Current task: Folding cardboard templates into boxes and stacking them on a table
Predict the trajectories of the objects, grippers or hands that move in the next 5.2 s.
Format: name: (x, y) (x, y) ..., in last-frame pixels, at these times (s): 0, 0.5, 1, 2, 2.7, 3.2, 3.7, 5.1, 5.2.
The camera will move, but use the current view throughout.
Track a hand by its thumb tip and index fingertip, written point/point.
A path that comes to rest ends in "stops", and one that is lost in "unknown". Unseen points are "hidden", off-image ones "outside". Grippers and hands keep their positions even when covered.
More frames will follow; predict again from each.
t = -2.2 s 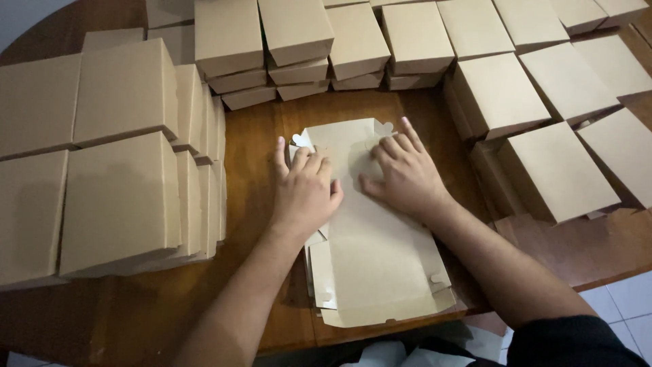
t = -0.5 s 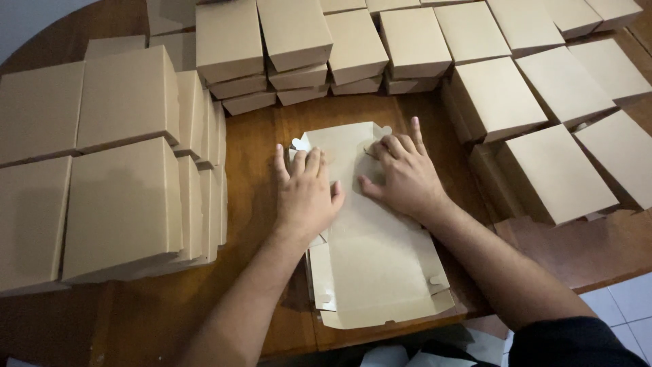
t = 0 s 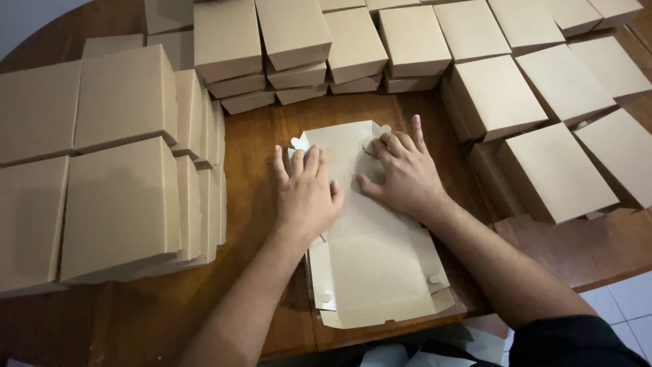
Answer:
left hand: (334, 187)/(321, 155) (333, 187)/(319, 154) (334, 187)/(322, 155) (335, 184)/(324, 162) (336, 182)/(324, 163) (334, 182)/(323, 160) (336, 183)/(322, 162) (312, 183)/(323, 166) (335, 194)/(341, 163)
right hand: (357, 177)/(372, 145) (356, 178)/(373, 144) (354, 176)/(373, 147) (353, 175)/(370, 153) (355, 172)/(372, 155) (350, 173)/(372, 151) (352, 176)/(370, 149) (380, 176)/(375, 165) (373, 191)/(359, 169)

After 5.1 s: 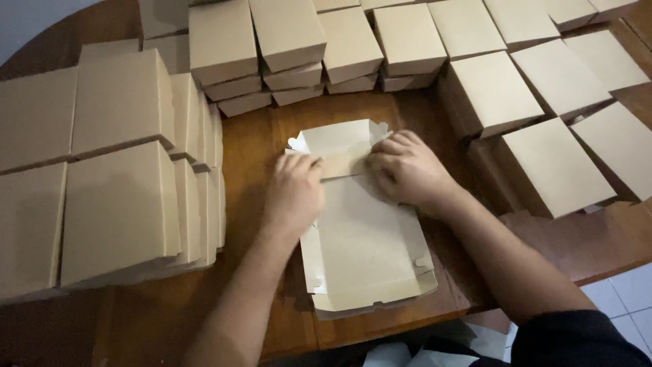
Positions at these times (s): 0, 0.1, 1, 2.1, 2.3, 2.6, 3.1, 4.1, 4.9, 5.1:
left hand: (311, 183)/(322, 166) (334, 194)/(340, 163) (315, 185)/(314, 169) (318, 187)/(311, 166) (332, 188)/(330, 167) (319, 184)/(315, 167) (318, 184)/(315, 169) (321, 186)/(318, 166) (343, 193)/(343, 170) (319, 186)/(316, 167)
right hand: (379, 175)/(373, 164) (372, 190)/(358, 169) (369, 166)/(367, 158) (374, 168)/(372, 156) (364, 174)/(361, 164) (367, 164)/(368, 160) (375, 168)/(369, 157) (364, 172)/(365, 164) (353, 182)/(343, 165) (367, 167)/(367, 159)

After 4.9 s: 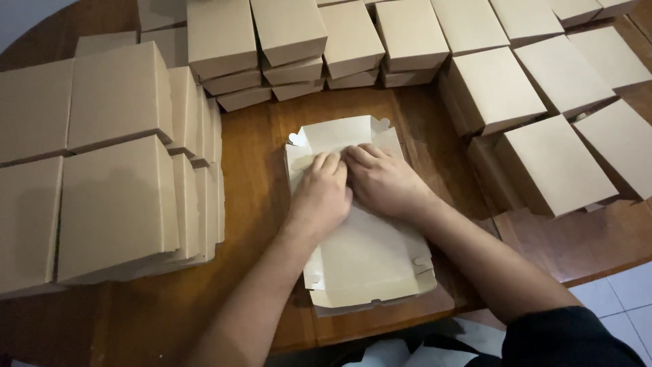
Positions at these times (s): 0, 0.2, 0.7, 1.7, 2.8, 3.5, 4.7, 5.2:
left hand: (344, 189)/(344, 166) (320, 182)/(317, 163) (320, 183)/(319, 158) (318, 181)/(317, 160) (305, 177)/(308, 161) (326, 186)/(335, 165) (330, 183)/(336, 158) (346, 180)/(343, 167)
right hand: (354, 178)/(345, 160) (369, 163)/(369, 155) (368, 162)/(369, 155) (375, 159)/(379, 153) (376, 161)/(379, 153) (360, 177)/(356, 164) (357, 180)/(354, 158) (381, 141)/(383, 124)

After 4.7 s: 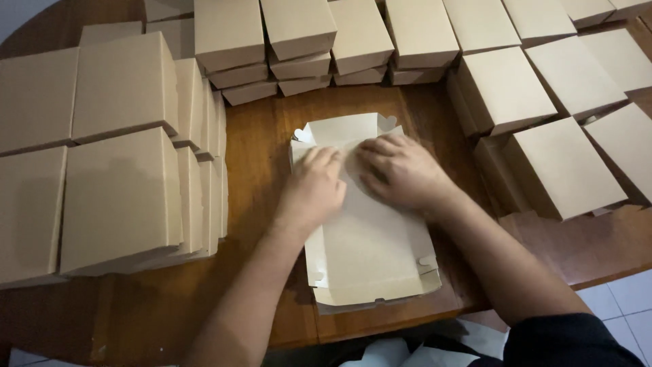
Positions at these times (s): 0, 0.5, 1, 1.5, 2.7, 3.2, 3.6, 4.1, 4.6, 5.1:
left hand: (334, 181)/(341, 156) (350, 178)/(348, 165) (353, 184)/(344, 151) (353, 183)/(344, 150) (360, 177)/(347, 140) (364, 185)/(355, 151) (364, 187)/(357, 152) stops
right hand: (362, 178)/(358, 156) (386, 140)/(389, 122) (399, 166)/(413, 154) (396, 171)/(410, 151) (362, 213)/(364, 176) (352, 253)/(374, 184) (346, 226)/(363, 156) (347, 259)/(368, 177) (347, 254)/(364, 171) (348, 217)/(364, 146)

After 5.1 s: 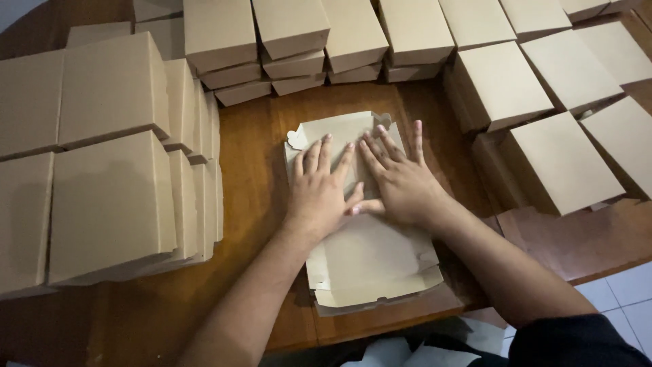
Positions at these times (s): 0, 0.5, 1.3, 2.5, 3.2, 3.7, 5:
right hand: (346, 217)/(361, 144) (345, 211)/(359, 140) (353, 252)/(361, 167) (350, 254)/(369, 179) (344, 254)/(366, 176) (350, 257)/(366, 180) (347, 236)/(364, 162)

